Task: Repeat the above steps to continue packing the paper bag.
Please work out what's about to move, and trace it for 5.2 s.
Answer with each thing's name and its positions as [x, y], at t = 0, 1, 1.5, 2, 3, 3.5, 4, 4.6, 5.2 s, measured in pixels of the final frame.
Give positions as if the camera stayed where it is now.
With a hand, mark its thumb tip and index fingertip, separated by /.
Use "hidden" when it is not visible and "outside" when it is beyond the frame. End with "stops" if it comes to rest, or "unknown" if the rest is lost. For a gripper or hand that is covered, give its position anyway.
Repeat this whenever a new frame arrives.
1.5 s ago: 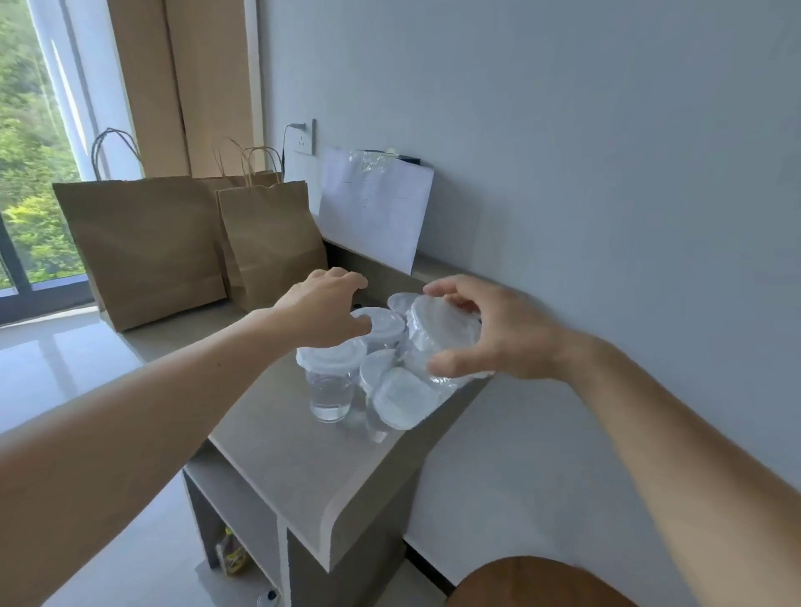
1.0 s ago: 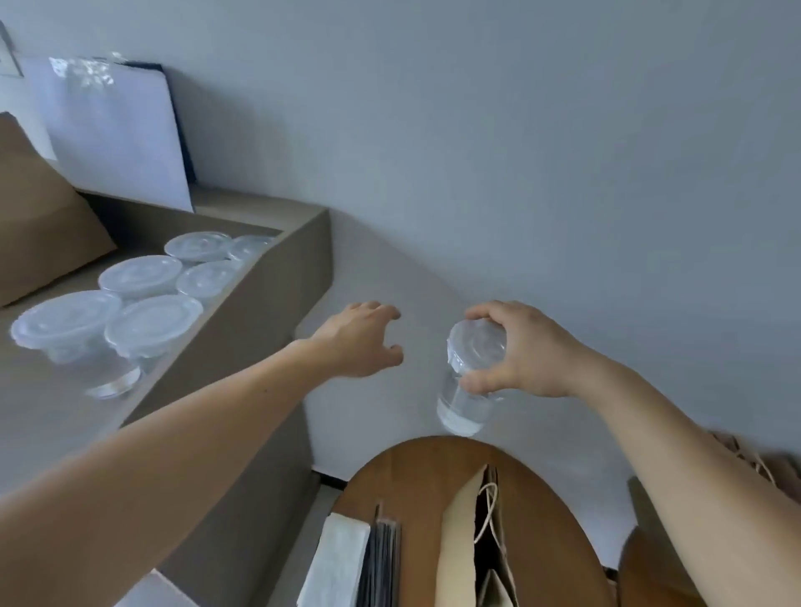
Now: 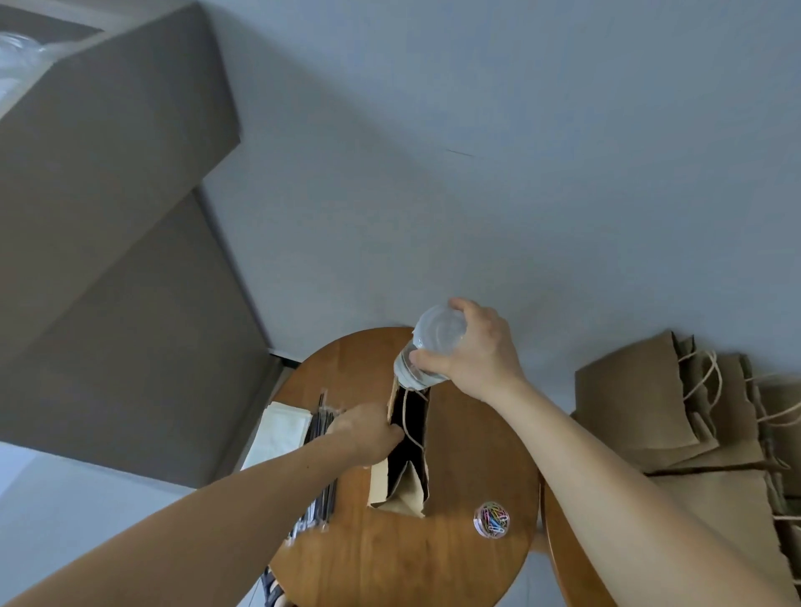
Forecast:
clear lidded plastic cup: [428, 348] [396, 398] [414, 440] [392, 461] [398, 457] hidden hidden hidden hidden
brown paper bag: [402, 453] [402, 452] [425, 456] [426, 453] [411, 453] stops
white paper napkin: [278, 434] [278, 434] [278, 434] [278, 434] [278, 434] [273, 450] [278, 456] [286, 426] [273, 446]
left hand: [396, 425]/[382, 442] [369, 428]/[365, 442] [371, 426]/[368, 430] [352, 432]/[357, 440] [304, 393]/[299, 408] [256, 420]/[258, 406] [254, 431]/[257, 420] [274, 426]/[274, 421] [263, 426]/[265, 427]
right hand: [412, 356]/[449, 302] [385, 410]/[420, 353] [415, 469]/[406, 405] [401, 474]/[389, 428] [333, 363]/[339, 347] [297, 433]/[303, 443] [298, 433]/[302, 445] [283, 410]/[292, 417] [313, 464]/[321, 471]

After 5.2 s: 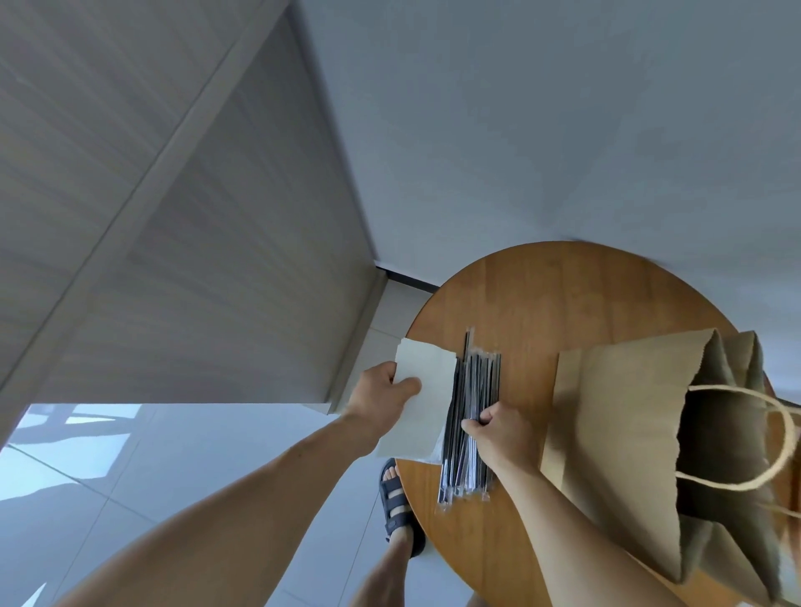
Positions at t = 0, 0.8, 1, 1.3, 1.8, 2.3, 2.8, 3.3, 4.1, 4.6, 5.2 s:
brown paper bag: [663, 451] [663, 451] [663, 451] [663, 451] [663, 451] [656, 466] [688, 466] [678, 452] [666, 453] [658, 447] [693, 451]
white paper napkin: [421, 398] [493, 335] [531, 324] [665, 306] outside [789, 299] [713, 449] [618, 454] [713, 476] hidden hidden
wrapped black straw: [472, 419] [503, 344] [535, 339] [653, 308] outside [773, 303] [707, 437] [623, 424] hidden hidden hidden
left hand: [414, 380]/[415, 381] [488, 328]/[509, 324] [547, 310]/[547, 308] [681, 271]/[668, 256] outside [695, 462]/[633, 466] [657, 435]/[641, 473] [636, 447]/[609, 465] [722, 488]/[675, 420] [715, 461]/[680, 473] [717, 406]/[706, 414]
right hand: [466, 419]/[481, 432] [478, 364]/[492, 372] [504, 350]/[525, 360] [662, 311]/[705, 261] outside [779, 317]/[759, 299] [711, 440]/[715, 451] [645, 432]/[634, 428] outside/[785, 387] [764, 439]/[724, 421] [799, 427]/outside

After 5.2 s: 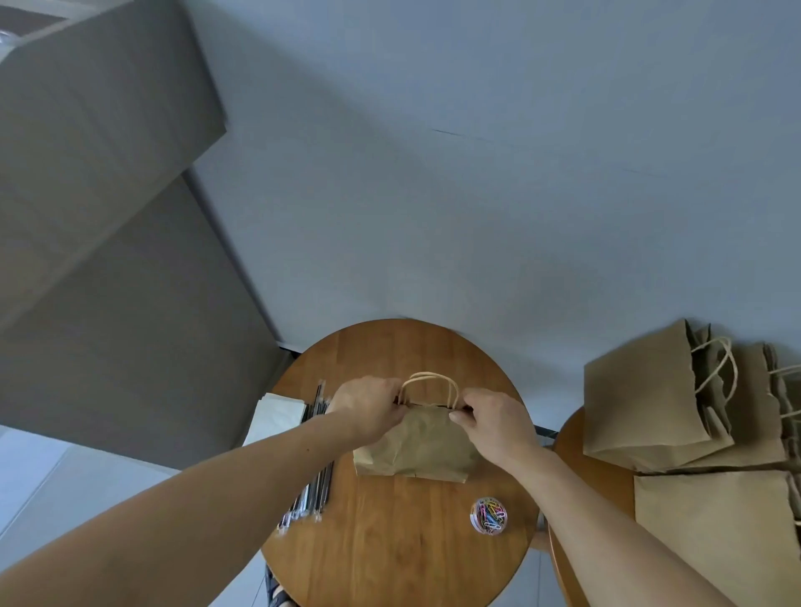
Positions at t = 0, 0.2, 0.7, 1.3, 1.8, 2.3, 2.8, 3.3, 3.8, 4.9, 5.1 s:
brown paper bag: [418, 441] [421, 443] [432, 436] [438, 437] [425, 441] [416, 446] stops
red paper clip: hidden hidden hidden [485, 505] [456, 434] [422, 402] stops
left hand: [403, 399]/[397, 404] [409, 409]/[405, 412] [410, 400]/[411, 404] [412, 403]/[415, 407] [415, 402]/[416, 405] [414, 403]/[412, 409] [415, 403]/[408, 414] [413, 403]/[409, 414] [412, 407]/[412, 418] [410, 405]/[410, 414] [414, 401]/[411, 410]
right hand: [450, 410]/[461, 417] [453, 412]/[459, 414] [502, 495]/[496, 504] [492, 504]/[487, 512] [461, 440]/[455, 434] [426, 399]/[424, 393] [425, 395]/[428, 395] [431, 397]/[427, 396] [423, 404]/[420, 395] [421, 401]/[426, 402] [420, 401]/[425, 400]

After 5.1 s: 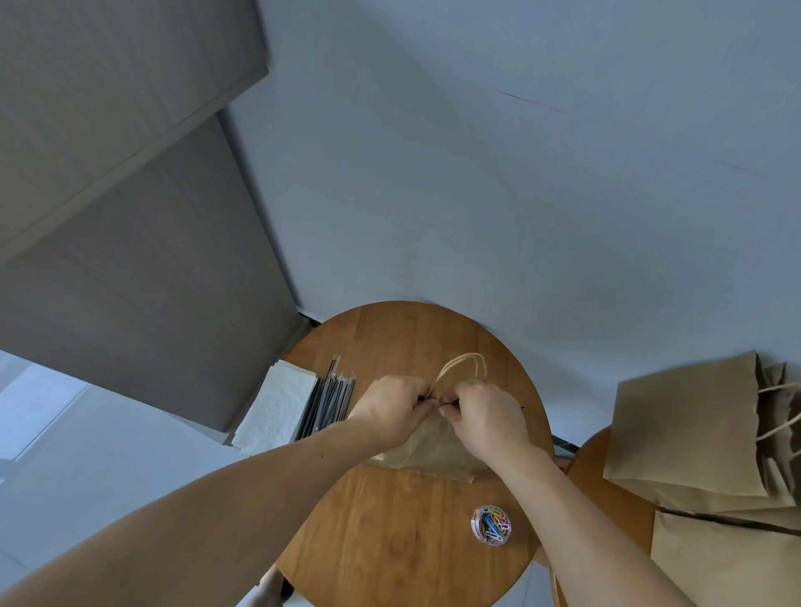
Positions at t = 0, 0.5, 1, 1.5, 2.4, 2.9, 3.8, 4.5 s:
brown paper bag: [429, 446] [431, 443] [433, 437] [388, 397] hidden hidden outside outside
red paper clip: [437, 402] [443, 418] [438, 403] [404, 315] hidden hidden outside outside
left hand: [432, 397]/[427, 406] [399, 419]/[406, 382] [377, 403]/[376, 406] [313, 339]/[320, 342] unknown
right hand: [439, 398]/[444, 397] [486, 420]/[504, 390] [499, 419]/[496, 422] [498, 343]/[493, 357] unknown

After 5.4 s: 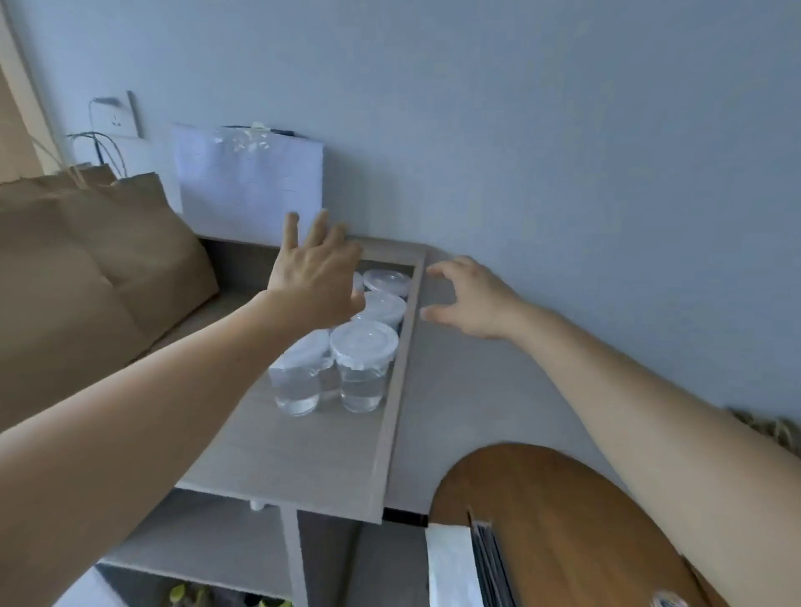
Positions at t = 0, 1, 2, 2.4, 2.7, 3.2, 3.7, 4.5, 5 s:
brown paper bag: outside outside outside outside [730, 473] [624, 492] [638, 490] [652, 499] [650, 507]
left hand: [363, 289]/[354, 249] [704, 435]/[688, 404] outside/[784, 493] [727, 484]/[701, 453] [632, 462]/[610, 435] [579, 496]/[558, 482] [617, 513]/[577, 499] [587, 504]/[565, 505] [600, 524]/[560, 478]
right hand: [420, 315]/[430, 269] [792, 485]/[800, 465] outside outside [709, 465]/[722, 469] [616, 514]/[628, 526] [619, 510]/[625, 514] [639, 501]/[642, 500] [664, 542]/[631, 498]

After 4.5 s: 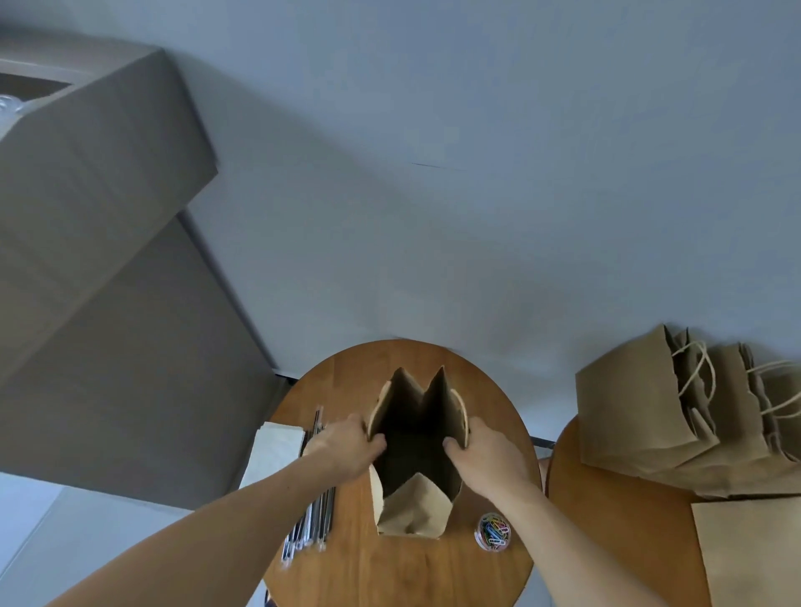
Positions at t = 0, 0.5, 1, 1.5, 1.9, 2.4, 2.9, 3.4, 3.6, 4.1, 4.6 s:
brown paper bag: [417, 453] [398, 468] [398, 468] [398, 468] [398, 468] [398, 468] [398, 468] [398, 468] [398, 468] [404, 470] [391, 455]
clear lidded plastic cup: hidden hidden outside outside outside outside outside [374, 231] [442, 301] [426, 353] [438, 380]
left hand: [382, 433]/[366, 428] [370, 464]/[368, 399] [314, 295]/[298, 247] outside outside outside outside [277, 221]/[272, 162] [369, 317]/[362, 267] [414, 468]/[386, 425] [360, 418]/[360, 448]
right hand: [444, 436]/[458, 432] [437, 492]/[450, 427] [384, 312]/[393, 273] outside outside outside outside [345, 235]/[368, 133] [425, 310]/[442, 226] [415, 363]/[444, 302] [427, 384]/[461, 333]

